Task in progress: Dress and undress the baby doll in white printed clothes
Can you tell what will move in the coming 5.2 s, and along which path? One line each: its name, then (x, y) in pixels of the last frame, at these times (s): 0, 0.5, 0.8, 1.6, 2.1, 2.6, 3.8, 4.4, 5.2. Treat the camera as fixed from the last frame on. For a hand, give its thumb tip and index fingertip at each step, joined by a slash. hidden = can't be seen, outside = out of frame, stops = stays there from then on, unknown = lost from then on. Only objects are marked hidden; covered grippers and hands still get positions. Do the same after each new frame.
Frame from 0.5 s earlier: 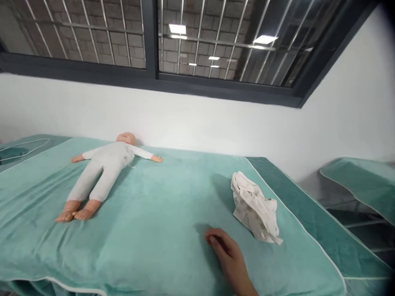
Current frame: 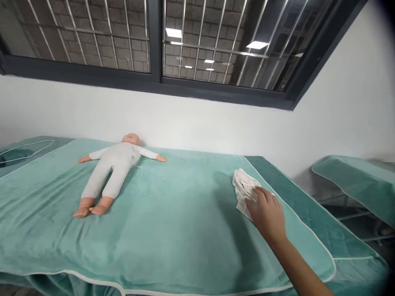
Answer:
cream printed long-sleeved baby shirt: (248, 196) (243, 199) (211, 217) (196, 227) (196, 226) (182, 226) (192, 210) (185, 203) (184, 189)
cream printed baby pants: hidden hidden (229, 196) (227, 187) (272, 205) (263, 215) stops
right hand: (248, 198)/(252, 190) (233, 185)/(231, 179) (189, 231)/(191, 230) (228, 183)/(228, 179) (268, 192)/(265, 191) (210, 206)/(205, 187) (229, 174)/(219, 175) (189, 190)/(194, 181) (194, 173)/(196, 167)

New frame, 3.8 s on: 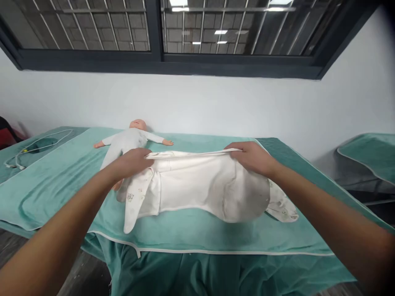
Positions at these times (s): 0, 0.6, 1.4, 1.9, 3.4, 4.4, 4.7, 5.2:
cream printed long-sleeved baby shirt: (194, 185) (191, 182) (191, 170) (192, 163) (192, 163) (194, 163) (196, 163) (197, 162)
left hand: (153, 159)/(151, 162) (181, 168)/(180, 165) (180, 153)/(177, 154) (181, 150)/(177, 147) (187, 167)/(185, 161) (159, 161)/(153, 152) (157, 160)/(150, 152) (170, 174)/(171, 164)
right hand: (233, 152)/(223, 154) (195, 171)/(201, 163) (200, 155)/(203, 150) (201, 150)/(203, 144) (196, 164)/(200, 157) (172, 153)/(173, 147) (175, 150)/(174, 147) (184, 149)/(183, 144)

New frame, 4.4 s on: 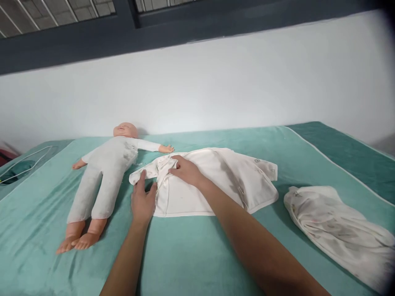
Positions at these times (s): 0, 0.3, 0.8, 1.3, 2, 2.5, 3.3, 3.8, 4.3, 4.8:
left hand: (154, 183)/(144, 170) (149, 183)/(140, 171) (169, 206)/(169, 191) (168, 208)/(174, 194) (161, 206)/(162, 204) (161, 204)/(164, 196) (162, 207)/(170, 202) (165, 207)/(173, 204) (160, 205)/(169, 199) (97, 177)/(89, 166)
right hand: (171, 169)/(172, 159) (174, 165)/(172, 160) (186, 161)/(185, 153) (185, 159)/(185, 154) (186, 158)/(185, 153) (173, 169)/(169, 162) (195, 180)/(196, 166) (223, 165)/(224, 156) (223, 168)/(223, 157) (147, 137)/(155, 129)

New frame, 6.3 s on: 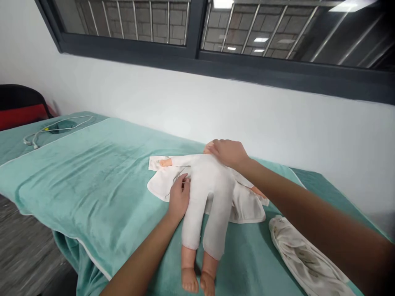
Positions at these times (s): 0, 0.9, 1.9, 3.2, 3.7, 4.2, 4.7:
baby doll: (210, 181) (217, 185) (217, 186) (232, 188) stops
cream printed long-sleeved baby shirt: (238, 197) (184, 186) (182, 187) (234, 201) (228, 199) stops
left hand: (188, 179)/(189, 174) (178, 166)/(178, 166) (178, 164)/(177, 168) (178, 160)/(178, 162) (208, 157)/(208, 159) (189, 174)/(183, 176) (189, 177)/(184, 180)
right hand: (207, 149)/(212, 147) (182, 160)/(188, 157) (181, 160)/(187, 160) (233, 174)/(230, 166) (223, 178)/(221, 166) stops

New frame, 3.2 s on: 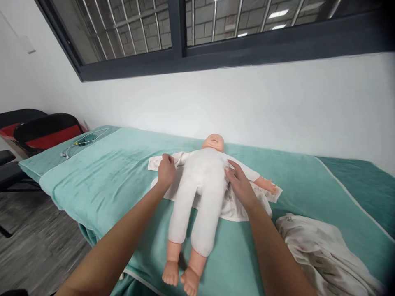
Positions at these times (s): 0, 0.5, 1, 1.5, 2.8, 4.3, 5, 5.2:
baby doll: (202, 174) (202, 174) (202, 174) (202, 174) (199, 175) (191, 176) (190, 180) (190, 180)
cream printed long-sleeved baby shirt: (227, 196) (217, 193) (215, 191) (216, 190) (221, 193) (220, 188) (207, 175) (206, 174)
left hand: (172, 158)/(172, 160) (197, 151)/(196, 153) (180, 170)/(175, 173) (179, 173)/(174, 176) (233, 169)/(237, 167) (222, 170)/(226, 167) (216, 164)/(217, 152) (212, 157)/(213, 155)
right hand: (226, 167)/(227, 160) (216, 172)/(217, 160) (216, 173)/(218, 161) (216, 173)/(218, 161) (273, 173)/(274, 169) (260, 161)/(254, 167) (198, 188)/(195, 175) (195, 200)/(194, 180)

